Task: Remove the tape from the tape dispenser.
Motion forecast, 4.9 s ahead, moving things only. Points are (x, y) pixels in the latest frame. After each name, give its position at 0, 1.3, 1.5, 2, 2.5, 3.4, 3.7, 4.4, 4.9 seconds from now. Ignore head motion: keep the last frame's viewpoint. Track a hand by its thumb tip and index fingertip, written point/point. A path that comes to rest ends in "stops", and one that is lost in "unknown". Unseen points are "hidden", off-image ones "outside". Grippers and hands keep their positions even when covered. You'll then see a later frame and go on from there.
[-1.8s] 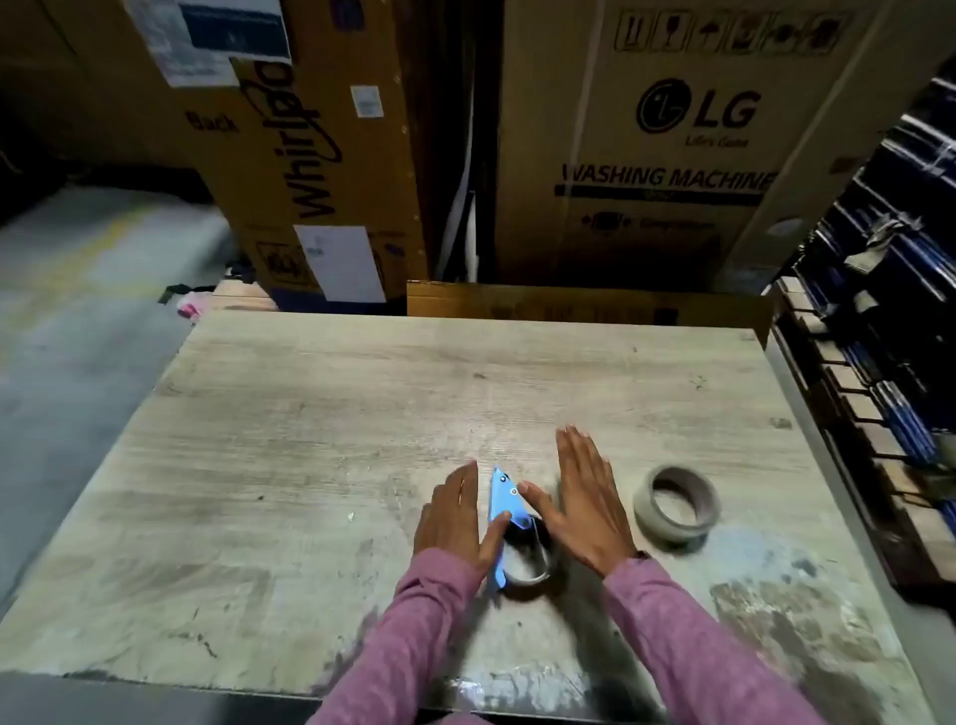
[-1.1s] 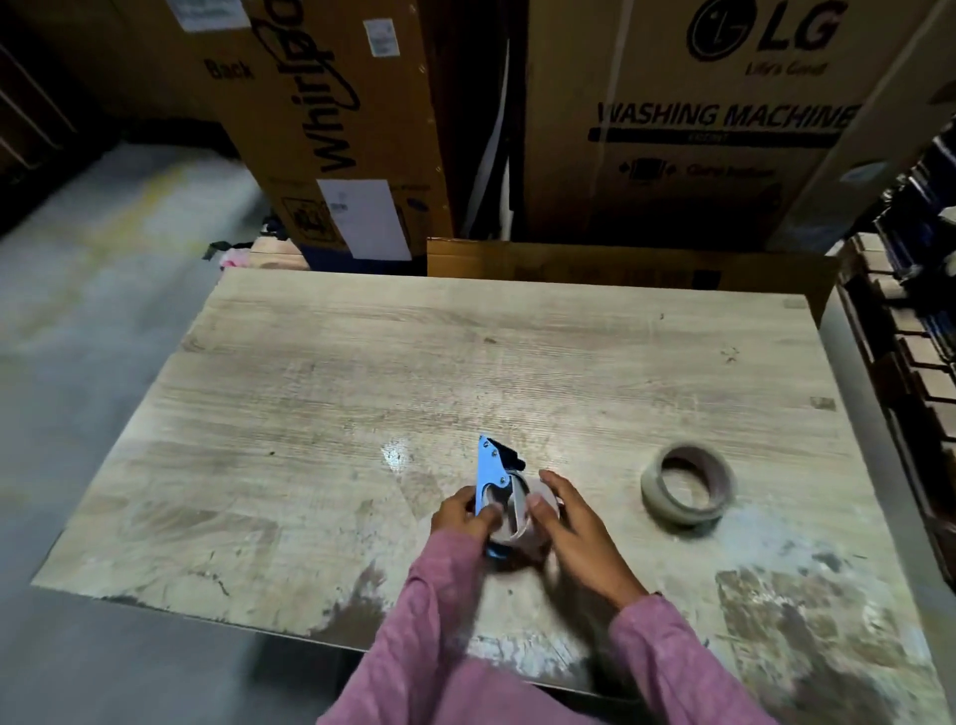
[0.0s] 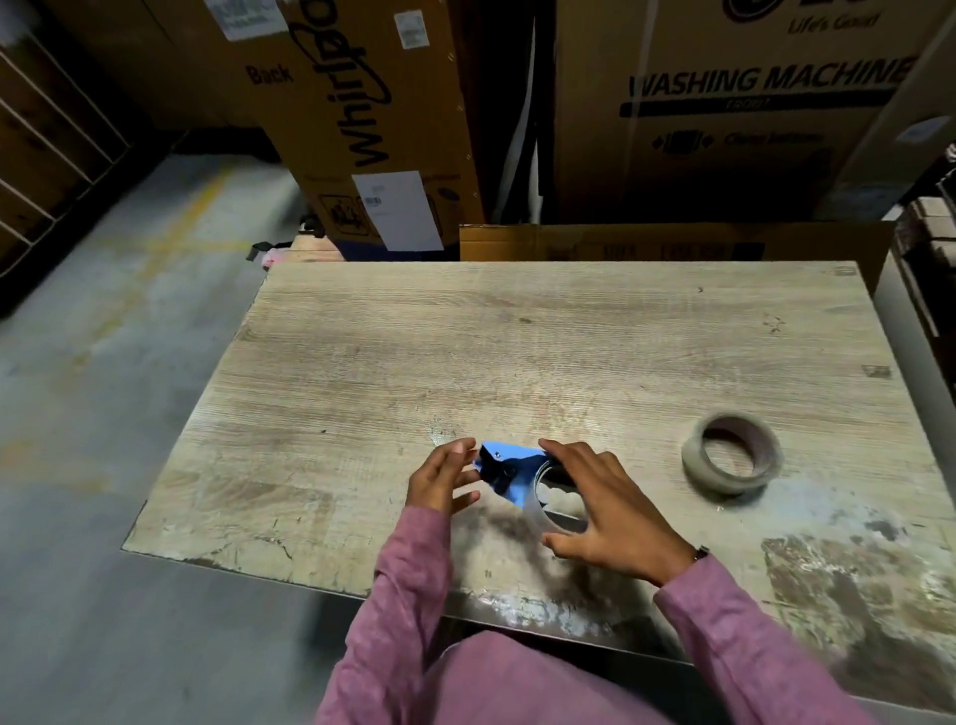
blue tape dispenser: (518, 475) (503, 505) (501, 509) (502, 513) (509, 493) (522, 503) stops
empty tape roll core: (560, 499) (529, 521) (527, 531) (521, 548) (536, 516) (554, 503) (531, 485) stops
left hand: (464, 447)/(478, 444) (487, 523)/(492, 481) (487, 520)/(490, 483) (490, 522)/(485, 491) (497, 514)/(488, 483) (519, 497)/(525, 481) (498, 481)/(502, 471) (498, 486)/(499, 454) (529, 538)/(516, 451)
right hand: (543, 539)/(539, 438) (514, 553)/(562, 485) (505, 561)/(554, 503) (497, 573)/(560, 515) (511, 543)/(564, 476) (620, 469)/(560, 494) (579, 488)/(567, 475) (559, 521)/(546, 471) (537, 543)/(574, 448)

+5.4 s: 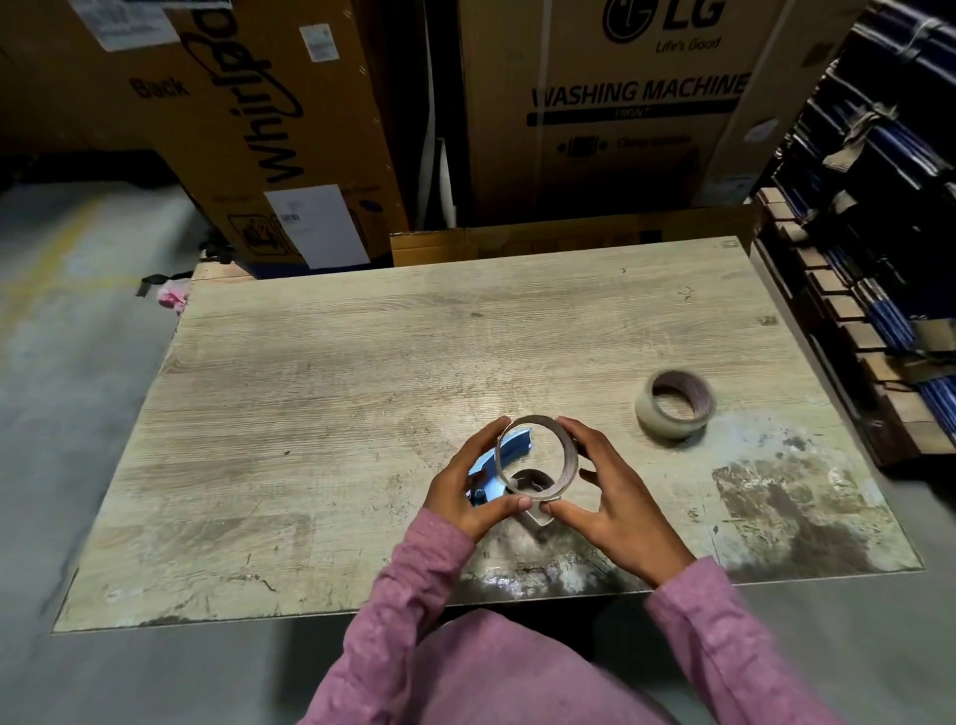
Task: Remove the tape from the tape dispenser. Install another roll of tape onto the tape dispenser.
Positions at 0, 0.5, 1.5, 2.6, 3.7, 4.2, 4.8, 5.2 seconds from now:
empty tape roll core: (536, 457) (543, 463) (710, 514) (741, 504) (720, 497) stops
full clear tape roll: (675, 405) (675, 405) (675, 405) (684, 417) (587, 453) (546, 452) (533, 431) (536, 434)
left hand: (531, 500)/(506, 423) (538, 500)/(516, 428) (670, 541)/(658, 496) (687, 429)/(681, 420) (580, 422)/(573, 410) (521, 422)/(524, 434) (495, 432)/(502, 417) (504, 436)/(500, 413)
right hand: (543, 506)/(556, 419) (541, 509)/(562, 429) (700, 548)/(738, 483) (741, 486)/(762, 442) (583, 503)/(601, 404) (539, 506)/(574, 395) (529, 489)/(567, 404) (524, 487)/(571, 402)

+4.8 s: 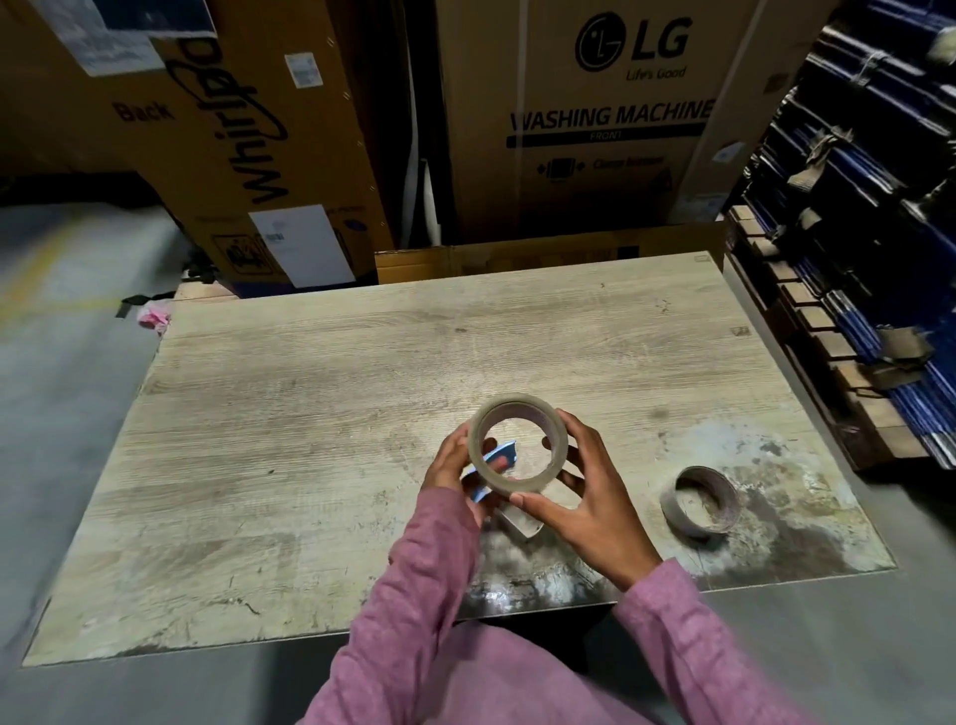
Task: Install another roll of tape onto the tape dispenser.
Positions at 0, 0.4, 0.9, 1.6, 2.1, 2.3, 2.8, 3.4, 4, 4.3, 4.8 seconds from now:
full clear tape roll: (517, 442) (519, 445) (515, 451) (531, 494) (524, 494) (517, 490) (521, 497) (513, 486) (523, 461) (519, 446) (516, 440)
left hand: (480, 444)/(486, 429) (488, 447)/(484, 425) (477, 439)/(478, 414) (502, 480)/(494, 477) (487, 493)/(478, 485) (481, 493)/(473, 484) (476, 535)/(481, 485) (509, 528)/(478, 462) (529, 524)/(480, 444) (521, 502)/(476, 425) (511, 474)/(478, 413)
right hand: (513, 499)/(548, 415) (508, 497)/(552, 413) (559, 449)/(557, 425) (568, 463)/(547, 454) (565, 462)/(548, 466) (557, 476)/(544, 477) (547, 519)/(538, 466) (532, 539)/(545, 449) (543, 516)/(545, 419) (539, 490)/(541, 403) (528, 474)/(538, 410)

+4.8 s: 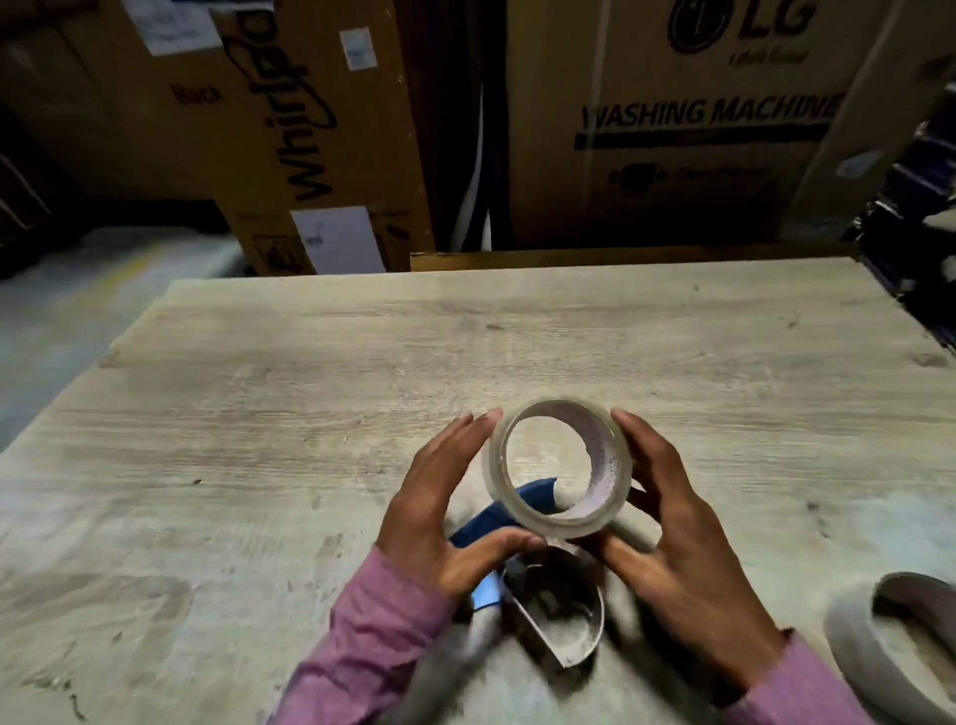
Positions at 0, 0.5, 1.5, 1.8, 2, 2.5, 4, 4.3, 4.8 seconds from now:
blue tape dispenser: (518, 561) (518, 561) (518, 561) (518, 561) (486, 551) (483, 558) hidden hidden hidden
full clear tape roll: (557, 466) (567, 517) (584, 639) (579, 666) (574, 681) (552, 626) outside outside outside
left hand: (542, 528)/(493, 412) (556, 597)/(521, 451) (521, 652)/(496, 605) (522, 671)/(489, 635) (447, 637)/(438, 565) (446, 597)/(465, 551) outside outside outside
right hand: (572, 538)/(601, 421) (580, 590)/(625, 453) outside/(650, 552) outside/(630, 544) outside/(616, 540) (541, 722)/(591, 504) outside/(624, 713) outside/(612, 697) outside/(634, 682)

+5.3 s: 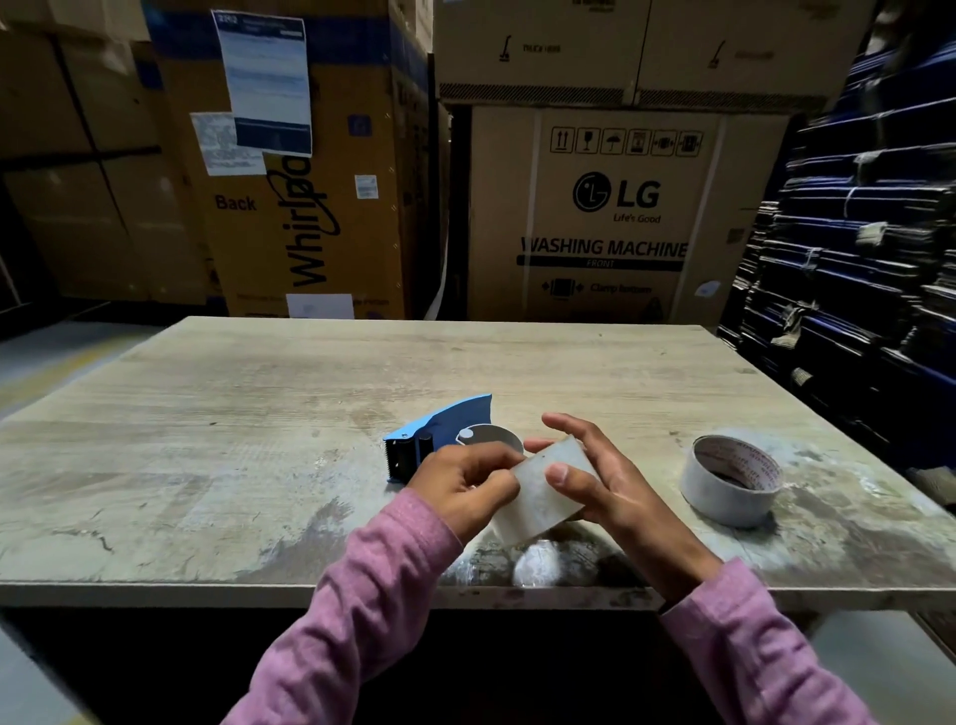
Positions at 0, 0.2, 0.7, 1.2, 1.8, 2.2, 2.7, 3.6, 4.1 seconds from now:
full clear tape roll: (544, 490) (543, 489) (541, 449) (545, 478) (543, 475) (540, 465) (538, 469) (547, 466) (554, 450)
left hand: (514, 483)/(544, 480) (525, 476)/(548, 479) (519, 442)/(533, 444) (519, 464)/(549, 414) (529, 456)/(532, 432) (506, 459)/(521, 421) (512, 485)/(520, 424) (506, 495)/(521, 415) (497, 453)/(500, 432)
right hand: (552, 471)/(540, 415) (553, 469)/(537, 419) (519, 508)/(566, 398) (534, 534)/(542, 406) (546, 531)/(555, 398) (547, 504)/(567, 391) (551, 498)/(573, 385) (566, 487)/(575, 392) (555, 479)/(577, 401)

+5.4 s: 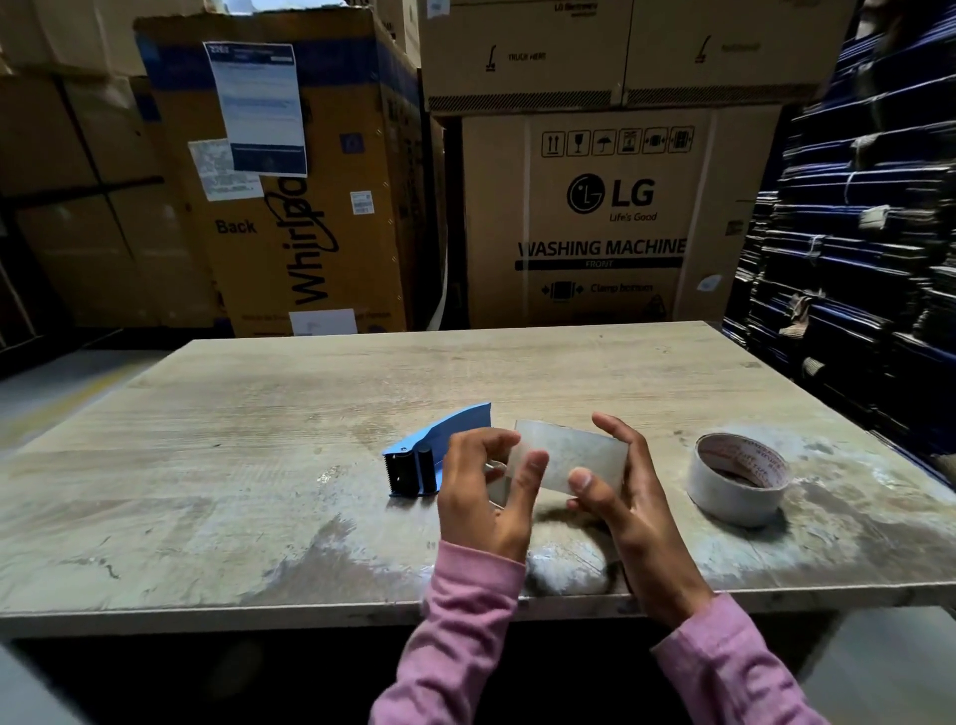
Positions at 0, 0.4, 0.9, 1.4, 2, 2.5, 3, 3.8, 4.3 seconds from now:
blue tape dispenser: (441, 445) (441, 445) (441, 445) (441, 445) (441, 445) (456, 456) (452, 458) (419, 451) (419, 452)
full clear tape roll: (568, 459) (575, 461) (580, 461) (583, 461) (575, 465) (575, 449) (554, 437) (482, 435) (470, 424)
left hand: (534, 444)/(519, 442) (517, 431)/(519, 448) (504, 440)/(515, 448) (489, 438)/(502, 446) (489, 448)/(496, 455) (434, 443)/(438, 444) (426, 468)/(431, 446) (424, 473)/(429, 453) (420, 478)/(429, 456)
right hand: (575, 482)/(590, 416) (573, 482)/(598, 415) (586, 480)/(605, 410) (593, 482)/(603, 415) (598, 486)/(587, 426) (591, 479)/(593, 442) (529, 483)/(578, 455) (444, 468)/(510, 439) (433, 459)/(497, 384)

